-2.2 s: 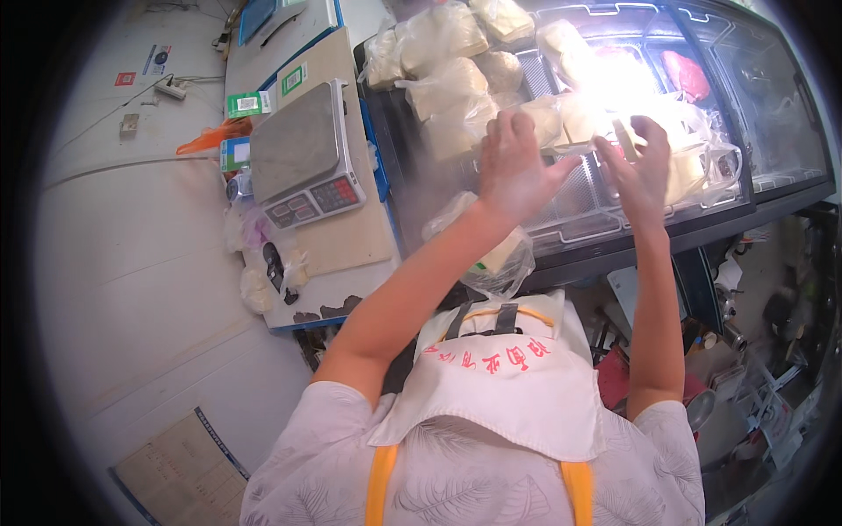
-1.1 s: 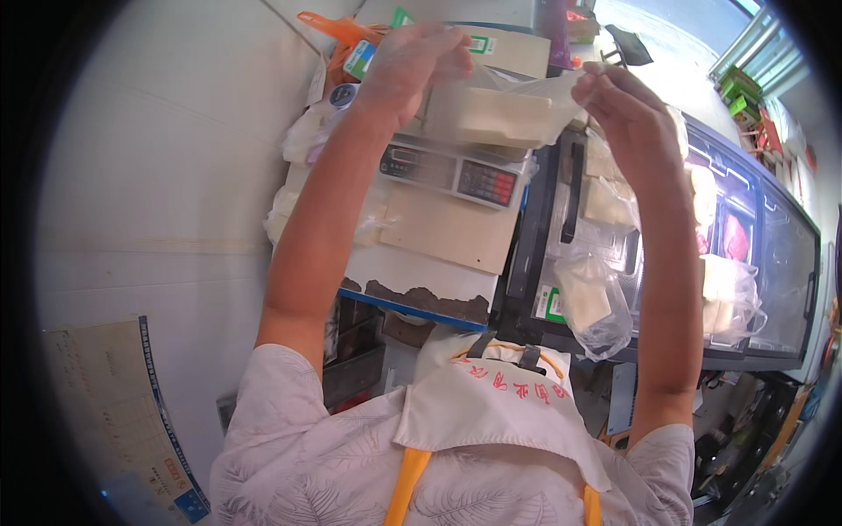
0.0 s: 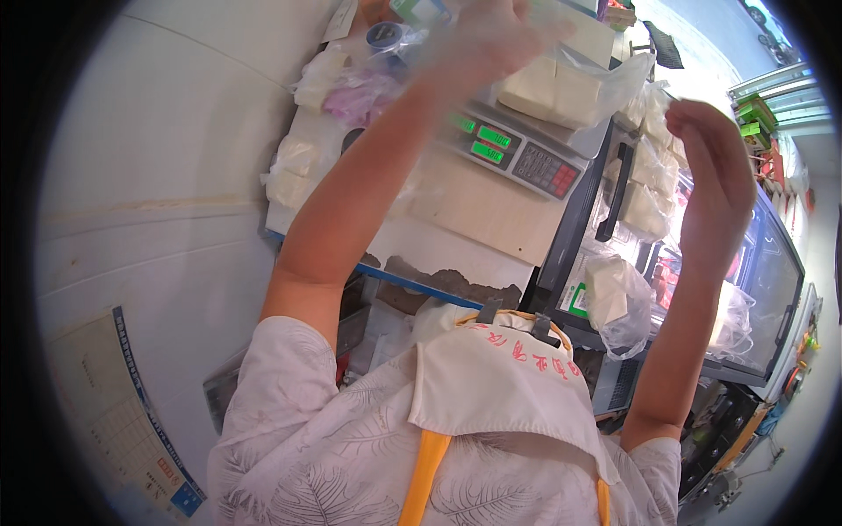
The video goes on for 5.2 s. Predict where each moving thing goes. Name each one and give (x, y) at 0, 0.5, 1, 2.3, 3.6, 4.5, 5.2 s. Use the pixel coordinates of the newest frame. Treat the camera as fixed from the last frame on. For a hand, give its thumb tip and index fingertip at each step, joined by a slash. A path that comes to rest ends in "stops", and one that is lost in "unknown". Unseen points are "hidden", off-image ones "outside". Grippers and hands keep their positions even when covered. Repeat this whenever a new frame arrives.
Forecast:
clear plastic bag with stacks of dough wrappers: (559, 89) (548, 88) (542, 90) (557, 95) (557, 95) (545, 90) (546, 90)
thick stack of pale dough wrappers: hidden hidden hidden (679, 298) (607, 312) hidden hidden
left hand: (562, 26)/(520, 22) (535, 23)/(532, 28) (528, 24)/(525, 29) (528, 206)/(524, 200) (634, 291)/(628, 284) (524, 51)/(512, 53) (489, 78)/(483, 76)
right hand: (686, 127)/(679, 102) (550, 64)/(540, 62) (545, 66)/(543, 67) (696, 307)/(700, 290) (619, 321)/(624, 319) (557, 90)/(556, 77) (572, 70)/(572, 59)

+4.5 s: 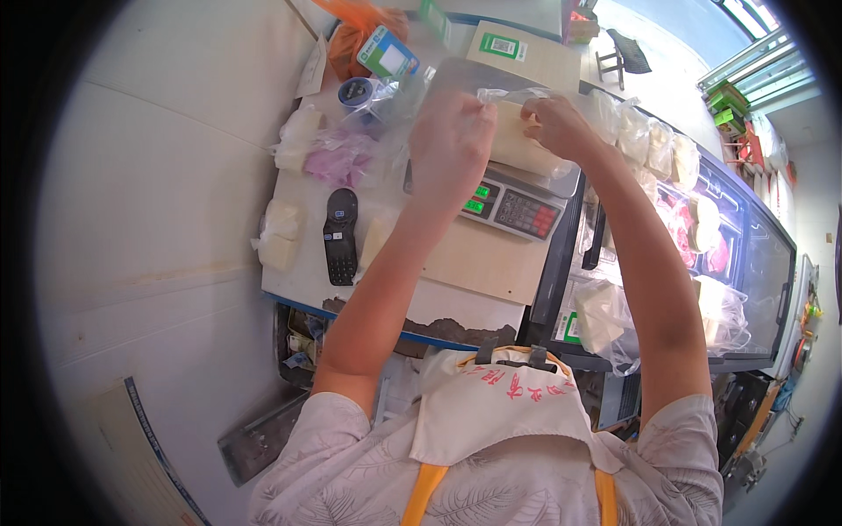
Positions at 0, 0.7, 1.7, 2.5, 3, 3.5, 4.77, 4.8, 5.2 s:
small stack of square dough wrappers: hidden hidden (526, 287) (523, 288) (526, 282) (529, 277) (530, 288) (530, 288) (519, 308)
thin piece of dough wrapper: hidden hidden hidden hidden hidden hidden (522, 218) (522, 220) (538, 225)
left hand: (494, 109)/(482, 110) (462, 139)/(456, 136) (524, 284)/(537, 276) (524, 284)/(535, 282) unknown
right hand: (530, 131)/(528, 117) (543, 113)/(542, 102) (541, 106)/(539, 104) (544, 110)/(543, 109) (547, 111)/(547, 112) (595, 121)/(592, 113) (556, 243)/(556, 245) (550, 230)/(544, 236) (544, 222)/(544, 223)

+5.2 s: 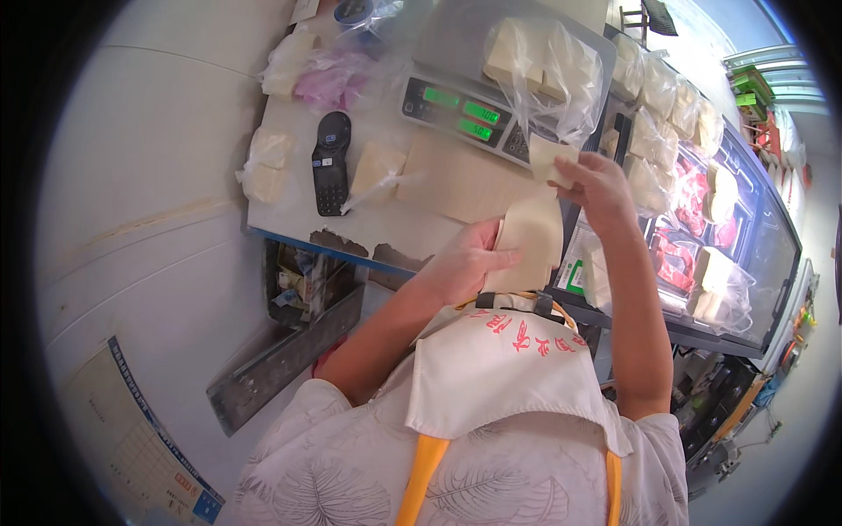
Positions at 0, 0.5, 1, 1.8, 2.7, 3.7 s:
small stack of square dough wrappers: (525, 250) (522, 263) (520, 255) (518, 256) (517, 242) (535, 279)
thin piece of dough wrapper: (551, 160) (571, 93) (554, 80) hidden hidden (583, 251)
left hand: (524, 253)/(540, 231) (518, 270)/(533, 243) (516, 267)/(531, 239) (515, 263)/(528, 238) (512, 250)/(527, 226) (537, 284)/(552, 269)
right hand: (558, 157)/(557, 160) (605, 105)/(591, 80) (577, 65)/(569, 54) (556, 59)/(565, 46) (536, 33)/(536, 34) (606, 245)/(604, 225)

